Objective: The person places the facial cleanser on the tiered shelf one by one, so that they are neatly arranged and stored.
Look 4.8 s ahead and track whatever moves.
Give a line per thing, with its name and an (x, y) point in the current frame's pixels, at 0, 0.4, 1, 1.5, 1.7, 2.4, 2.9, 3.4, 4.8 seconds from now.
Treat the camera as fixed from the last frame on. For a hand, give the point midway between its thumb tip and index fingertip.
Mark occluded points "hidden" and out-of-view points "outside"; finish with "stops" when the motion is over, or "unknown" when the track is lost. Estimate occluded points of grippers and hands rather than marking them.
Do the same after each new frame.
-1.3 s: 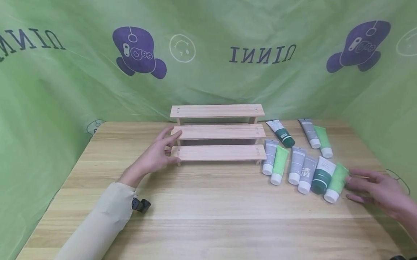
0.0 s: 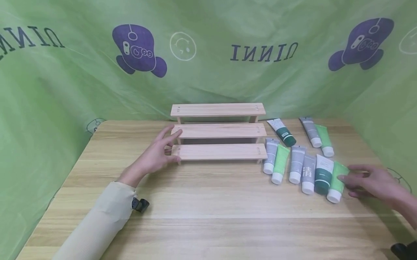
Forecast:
light green tube with white cap: (337, 182) (338, 182) (343, 184) (345, 186) (348, 185) (345, 166) (323, 154) (311, 142) (225, 97)
right hand: (350, 173) (348, 182) (349, 176) (352, 177) (357, 177) (355, 164) (333, 151) (318, 136) (228, 92)

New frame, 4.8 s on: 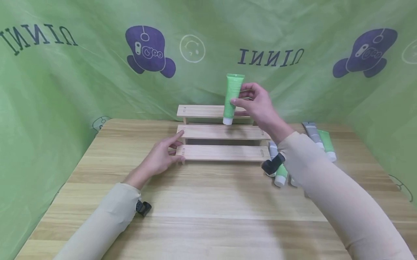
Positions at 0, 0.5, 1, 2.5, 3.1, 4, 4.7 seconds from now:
light green tube with white cap: (232, 99) (212, 89) (196, 87) (195, 91) stops
right hand: (235, 95) (215, 85) (199, 82) (197, 88) (196, 88) (219, 96) (272, 116)

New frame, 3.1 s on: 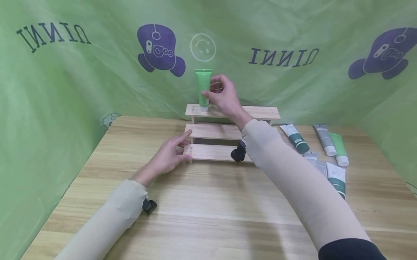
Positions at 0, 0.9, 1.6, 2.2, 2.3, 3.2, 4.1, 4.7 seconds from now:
right hand: (206, 87) (229, 96) (283, 117) (325, 136) (330, 141) (361, 172) (350, 181) (348, 181)

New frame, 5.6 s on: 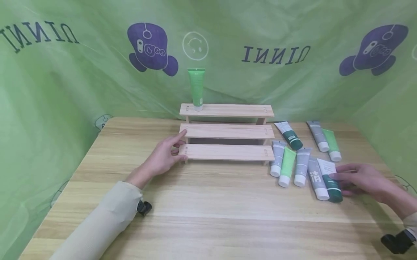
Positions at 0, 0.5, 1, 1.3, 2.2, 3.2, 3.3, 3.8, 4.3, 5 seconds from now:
white and dark green tube: (330, 181) (333, 183) (334, 185) (335, 185) (340, 184) (340, 183) (340, 183) (338, 181) (341, 176) (289, 140)
right hand: (337, 175) (339, 176) (339, 178) (342, 179) (341, 184) (340, 182) (341, 181) (347, 180) (344, 175) (290, 138)

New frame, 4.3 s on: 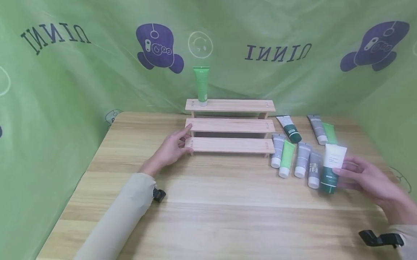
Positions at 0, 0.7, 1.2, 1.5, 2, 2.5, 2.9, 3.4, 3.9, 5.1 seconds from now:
white and dark green tube: (332, 168) (284, 135) (257, 108) (247, 94) (235, 86) (232, 86) stops
right hand: (339, 167) (289, 133) (262, 106) (251, 92) (239, 83) (235, 83) (232, 83) (232, 83) (234, 84) (281, 117)

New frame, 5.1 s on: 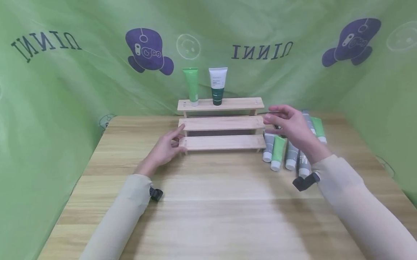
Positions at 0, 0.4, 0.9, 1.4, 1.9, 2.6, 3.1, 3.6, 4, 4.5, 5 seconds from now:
gray tube with white lettering: (304, 163) (304, 163) (304, 163) (304, 163) (304, 163) (305, 162) (305, 163) (311, 168) (313, 169) (314, 169) (313, 159)
right hand: (268, 113) (294, 132) (314, 154) (322, 162) (318, 160) (312, 158) (310, 161) (311, 162) (312, 162) (316, 161) (318, 154)

